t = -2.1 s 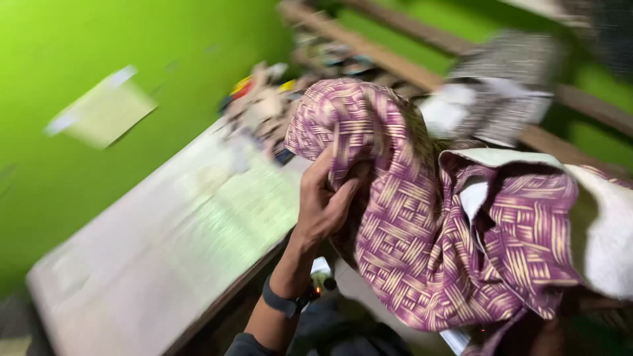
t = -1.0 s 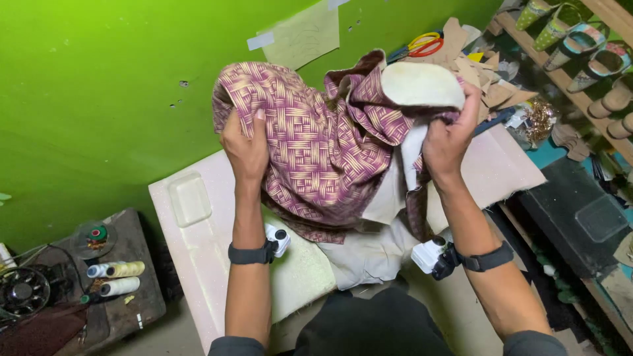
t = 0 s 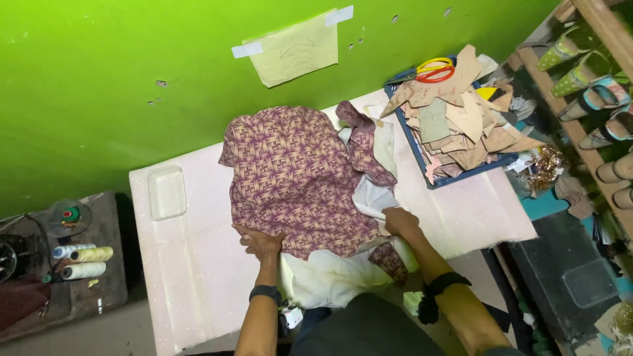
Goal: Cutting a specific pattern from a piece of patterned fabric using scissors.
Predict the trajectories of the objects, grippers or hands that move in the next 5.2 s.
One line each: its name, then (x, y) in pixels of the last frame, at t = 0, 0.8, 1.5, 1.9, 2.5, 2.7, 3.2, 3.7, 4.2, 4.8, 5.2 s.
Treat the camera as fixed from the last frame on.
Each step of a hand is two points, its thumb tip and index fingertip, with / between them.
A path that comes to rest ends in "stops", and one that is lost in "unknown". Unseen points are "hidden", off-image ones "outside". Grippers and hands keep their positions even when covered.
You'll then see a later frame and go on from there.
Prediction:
purple and cream patterned fabric: (302, 188) (269, 167) (304, 178) (306, 184) (302, 192) (297, 207) (311, 210) (327, 207) (325, 206) (344, 224) (352, 198)
left hand: (289, 230)/(237, 220) (191, 167)/(166, 158) (280, 210)/(269, 197) (280, 208)/(270, 195) (237, 215)/(245, 207) (216, 244)/(217, 233) (330, 139)/(327, 130) (346, 144)/(345, 129) (337, 175)/(349, 156) (340, 154)/(348, 145) (344, 93)/(346, 79)
right hand: (386, 216)/(383, 202) (347, 184)/(339, 163) (341, 222)/(337, 197) (361, 179)/(364, 178) (406, 191)/(406, 191) (426, 203)/(434, 196) (374, 150)/(389, 145) (394, 168)/(380, 145) (378, 171)/(369, 162) (414, 178)/(401, 170) (390, 112)/(418, 64)

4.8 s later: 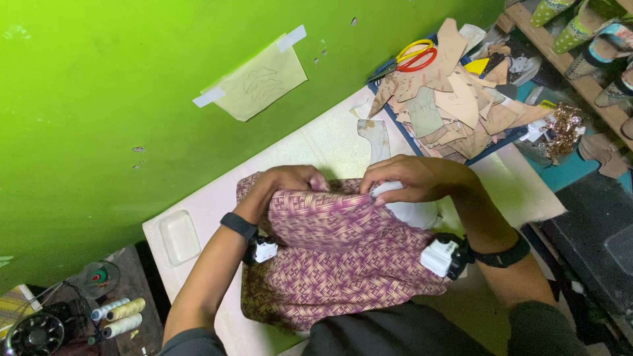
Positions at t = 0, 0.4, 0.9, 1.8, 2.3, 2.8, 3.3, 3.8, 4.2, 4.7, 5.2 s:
purple and cream patterned fabric: (334, 252) (338, 223) (327, 202) (308, 209) (303, 212) (285, 235) (260, 222) (301, 220) (295, 224) (307, 223) (284, 228)
left hand: (317, 182)/(324, 170) (298, 132)/(296, 120) (252, 148)/(247, 127) (235, 226)/(224, 220) (241, 230)/(235, 220) (210, 202)/(218, 198) (180, 185)/(157, 175) (248, 291)/(250, 276) (248, 302)/(241, 290) (240, 305)/(247, 290) (254, 307)/(253, 295)
right hand: (379, 206)/(366, 199) (355, 131)/(370, 80) (332, 129)/(343, 97) (251, 226)/(257, 208) (245, 190)/(240, 163) (250, 220)/(250, 217) (200, 206)/(202, 175) (306, 300)/(307, 285) (292, 291)/(298, 273) (311, 296)/(314, 274) (287, 318)/(272, 293)

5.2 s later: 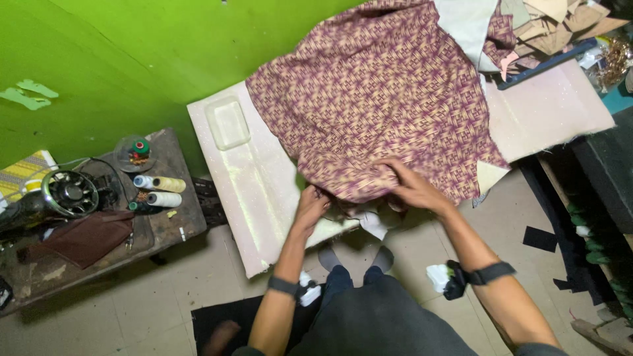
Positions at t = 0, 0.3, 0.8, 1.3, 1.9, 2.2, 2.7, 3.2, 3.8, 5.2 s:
purple and cream patterned fabric: (376, 107) (375, 106) (390, 108) (365, 119) (366, 134) (371, 129) (360, 129) (351, 128) stops
left hand: (332, 192)/(328, 182) (310, 204)/(292, 190) (286, 191)/(278, 185) (328, 212)/(316, 210) (453, 165)/(443, 134) (434, 143)/(416, 111) (369, 101)/(366, 102) (439, 160)/(423, 121) (402, 131)/(389, 93) (514, 114)/(513, 87)
right hand: (390, 188)/(378, 161) (392, 177)/(383, 151) (425, 171)/(418, 143) (442, 184)/(450, 164) (479, 145)/(493, 128) (494, 122)/(494, 113) (469, 109)/(466, 109) (464, 127)/(459, 123) (431, 111)/(429, 78) (550, 113)/(562, 85)

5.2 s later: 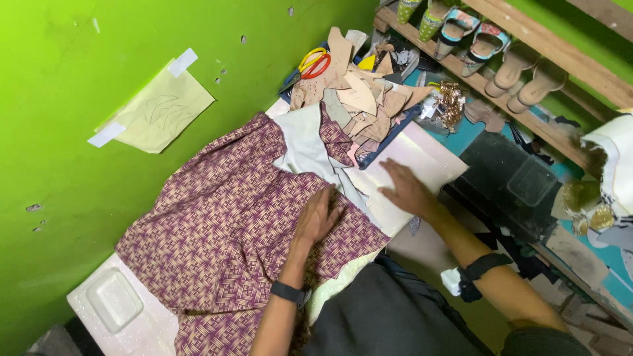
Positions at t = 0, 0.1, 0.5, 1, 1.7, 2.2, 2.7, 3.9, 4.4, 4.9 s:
small pink pattern template: (353, 152) (353, 152) (353, 152) (366, 138) (355, 215) (348, 246) hidden (350, 243) stops
scissors with red and yellow handles: (310, 66) (310, 66) (310, 66) (310, 66) (310, 66) (310, 66) (310, 66) (303, 71) (334, 106) (370, 207)
left hand: (343, 208)/(336, 182) (351, 189)/(342, 165) (372, 142)/(367, 130) (368, 141)/(362, 134) (355, 213)/(351, 207) (338, 251)/(336, 247) (338, 246)/(336, 246) (313, 74)/(308, 71) (310, 154)/(309, 164) (332, 250)/(330, 248)
right hand: (380, 190)/(381, 162) (393, 173)/(395, 146) (387, 125)/(383, 104) (386, 128)/(376, 111) (362, 203)/(359, 202) (342, 238)/(342, 235) (352, 232)/(347, 230) (310, 59)/(310, 58) (341, 101)/(344, 94) (375, 216)/(377, 201)

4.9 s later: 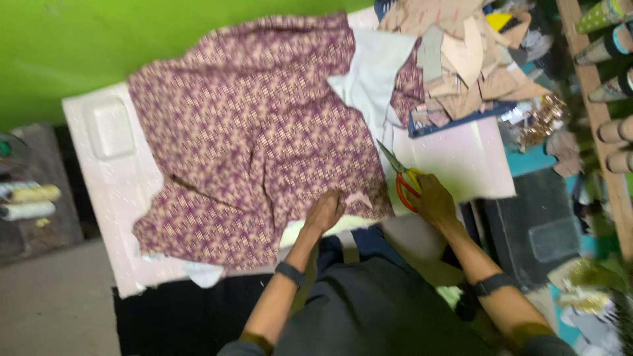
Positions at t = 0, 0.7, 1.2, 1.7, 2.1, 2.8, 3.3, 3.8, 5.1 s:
small pink pattern template: (358, 200) hidden hidden hidden (389, 204) (394, 205) (389, 209) (388, 201) (384, 188)
scissors with red and yellow handles: (404, 180) (413, 175) (437, 179) stops
left hand: (343, 203)/(341, 199) (361, 203)/(362, 192) (387, 208)/(377, 199) (375, 225)/(369, 207) (383, 212)/(375, 216) (381, 212)/(380, 207) (386, 216)/(383, 210) (384, 209)/(380, 200) (376, 202)/(381, 199)
right hand: (406, 191)/(415, 177) (409, 191)/(415, 178) (398, 197)/(399, 193) (387, 201)/(398, 193) (393, 199)/(395, 200) (405, 202)/(402, 191) (397, 203)/(395, 198) (398, 197)/(397, 192) (396, 185)/(391, 177)

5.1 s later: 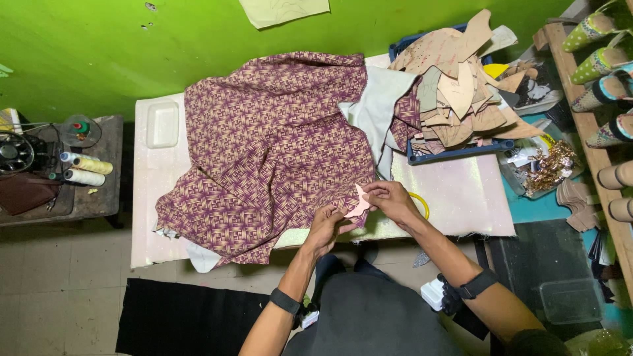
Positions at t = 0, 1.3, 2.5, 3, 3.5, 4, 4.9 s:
small pink pattern template: (360, 204) (359, 202) (368, 212) (372, 210) (365, 212) (367, 212) (388, 210)
left hand: (345, 208)/(351, 207) (353, 216)/(351, 205) (363, 221)/(352, 211) (355, 216)/(359, 215) (356, 215)/(355, 207) (361, 219)/(353, 204) (381, 201)/(390, 168)
right hand: (365, 196)/(362, 191) (372, 188)/(379, 195) (364, 204)/(365, 202) (370, 198)/(370, 197) (366, 212)/(369, 198) (367, 205)/(377, 193) (379, 204)/(393, 181)

